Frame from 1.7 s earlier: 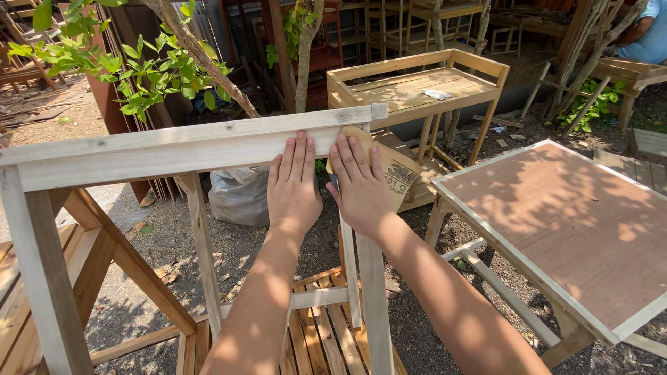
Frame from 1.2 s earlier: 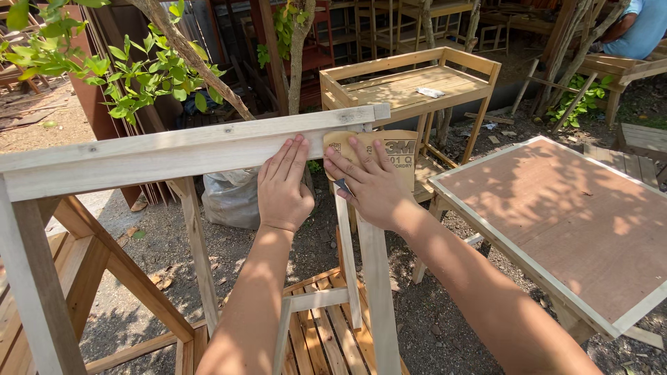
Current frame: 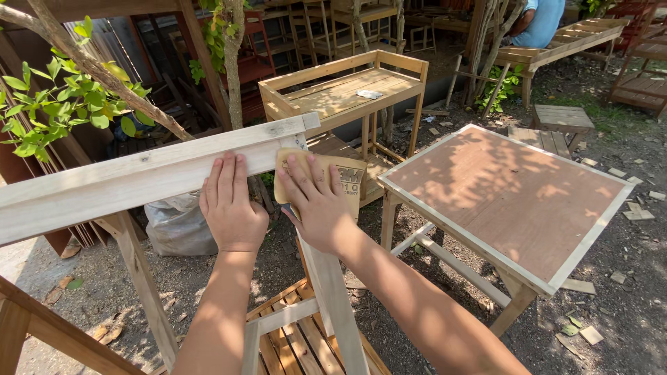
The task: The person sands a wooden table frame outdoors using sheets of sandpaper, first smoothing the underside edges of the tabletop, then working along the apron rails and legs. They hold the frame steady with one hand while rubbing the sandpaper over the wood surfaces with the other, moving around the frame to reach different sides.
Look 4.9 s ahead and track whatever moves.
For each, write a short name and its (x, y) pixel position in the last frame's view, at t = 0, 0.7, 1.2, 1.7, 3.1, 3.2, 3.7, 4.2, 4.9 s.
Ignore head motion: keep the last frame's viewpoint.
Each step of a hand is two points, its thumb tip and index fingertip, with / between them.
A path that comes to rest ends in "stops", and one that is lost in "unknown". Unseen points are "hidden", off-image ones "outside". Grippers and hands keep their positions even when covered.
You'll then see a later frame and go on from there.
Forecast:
tan 3M sandpaper sheet: (322, 180) (336, 203) (333, 191) (319, 176) (322, 173) (322, 174) (331, 185) (325, 172) (321, 163)
left hand: (245, 195)/(238, 154) (255, 194)/(258, 151) (263, 187)/(260, 147) (274, 191)/(260, 149) (274, 184)/(261, 146) (273, 185)/(262, 146) (269, 184)/(262, 144) (271, 188)/(261, 148) (221, 204)/(214, 159)
right hand: (285, 209)/(282, 167) (290, 221)/(291, 178) (294, 213)/(298, 171) (288, 199)/(289, 158) (290, 200)/(287, 159) (289, 198)/(288, 157) (286, 204)/(283, 160) (287, 194)/(287, 154) (292, 195)/(277, 161)

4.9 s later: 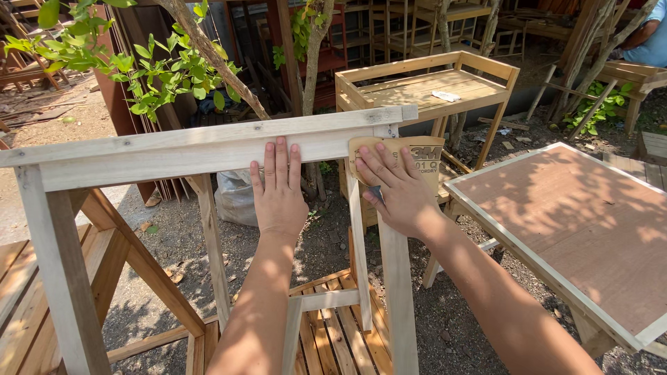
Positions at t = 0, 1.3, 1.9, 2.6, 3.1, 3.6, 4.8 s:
tan 3M sandpaper sheet: (397, 165) (383, 156) (403, 164) (409, 190) (409, 193) (400, 181) (405, 184)
left hand: (293, 188)/(295, 145) (295, 192)/(290, 146) (300, 188)/(295, 145) (337, 186)/(330, 138) (351, 182)/(343, 138) (355, 180)/(345, 139) (346, 184)/(345, 140)
right hand: (362, 191)/(354, 156) (352, 187)/(339, 157) (362, 186)/(350, 156) (369, 202)/(384, 164) (366, 199)/(375, 161) (365, 193)/(373, 154) (369, 205)/(374, 168)

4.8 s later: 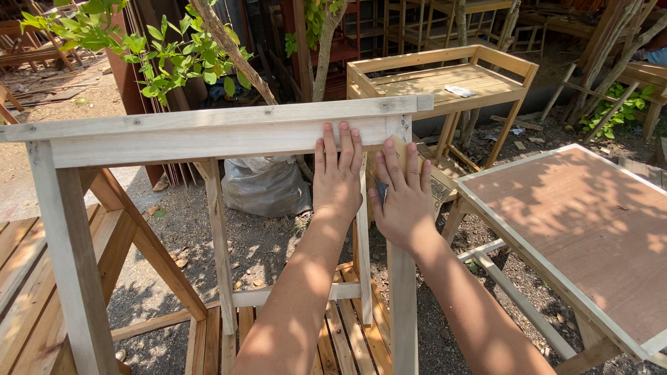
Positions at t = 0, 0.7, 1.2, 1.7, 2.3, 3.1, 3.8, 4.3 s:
tan 3M sandpaper sheet: (413, 179) (411, 193) (411, 177) (414, 187) (408, 164) (405, 144) (183, 156) (277, 152)
left hand: (353, 178)/(354, 132) (353, 174)/(353, 130) (355, 178)/(354, 132) (354, 179)/(354, 130) (324, 181)/(336, 132) (281, 182)/(273, 134) (163, 220)/(112, 177) (246, 189)/(213, 148)
right hand: (375, 199)/(383, 162) (374, 206)/(381, 170) (375, 197)/(383, 162) (381, 193)/(393, 155) (361, 180)/(360, 147) (371, 177)/(358, 148) (153, 193)/(137, 169) (249, 183)/(227, 154)

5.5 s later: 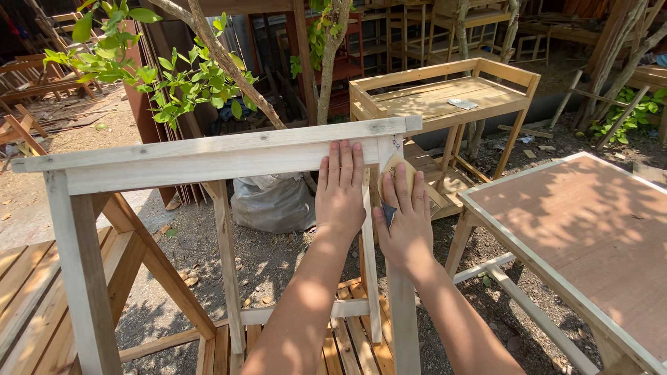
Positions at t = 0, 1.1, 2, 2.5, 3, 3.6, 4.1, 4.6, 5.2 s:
tan 3M sandpaper sheet: (411, 191) (411, 211) (406, 192) (404, 176) (407, 189) (409, 225) (411, 236) (411, 240) (411, 232)
right hand: (375, 198)/(386, 162) (364, 208)/(381, 169) (369, 207)/(380, 168) (367, 195)/(380, 155) (370, 197)/(387, 159) (373, 238)/(382, 202) (377, 249)/(383, 213) (375, 252)/(381, 216) (377, 245)/(384, 210)

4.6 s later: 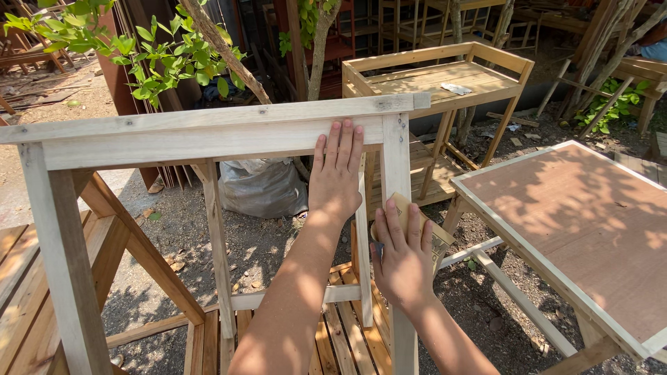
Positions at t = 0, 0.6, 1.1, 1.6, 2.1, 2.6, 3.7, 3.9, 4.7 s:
tan 3M sandpaper sheet: (409, 227) (409, 220) (408, 225) (406, 203) (402, 178) (408, 181) (410, 171) (408, 200) (413, 192)
right hand: (371, 240)/(378, 204) (373, 233)/(381, 197) (374, 236)/(382, 201) (385, 220)/(397, 186) (371, 196)/(378, 160) (371, 189)/(382, 153) (375, 185)/(388, 150) (374, 216)/(388, 178) (373, 197)/(394, 159)

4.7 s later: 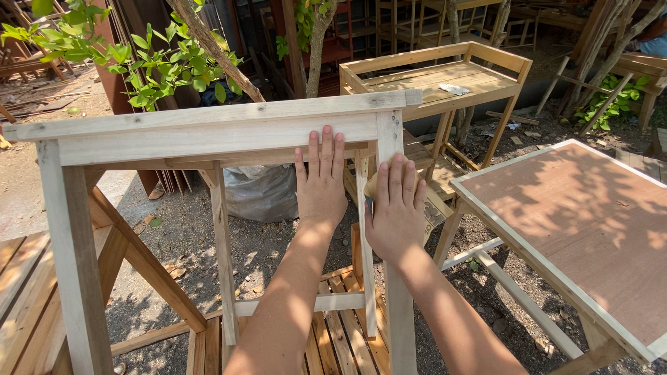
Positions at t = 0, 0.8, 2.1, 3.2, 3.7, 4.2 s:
tan 3M sandpaper sheet: (406, 198) (408, 202) (408, 252) (405, 274) (407, 261) (405, 229)
left hand: (335, 179)/(338, 135) (340, 177)/(338, 134) (319, 222)/(325, 167) (350, 248)/(334, 206) (340, 259)/(330, 213) (346, 258)/(334, 211)
right hand: (366, 203)/(387, 164) (365, 213)/(377, 176) (374, 259)/(380, 225) (373, 284)/(373, 249) (374, 275)/(377, 237) (373, 242)/(379, 205)

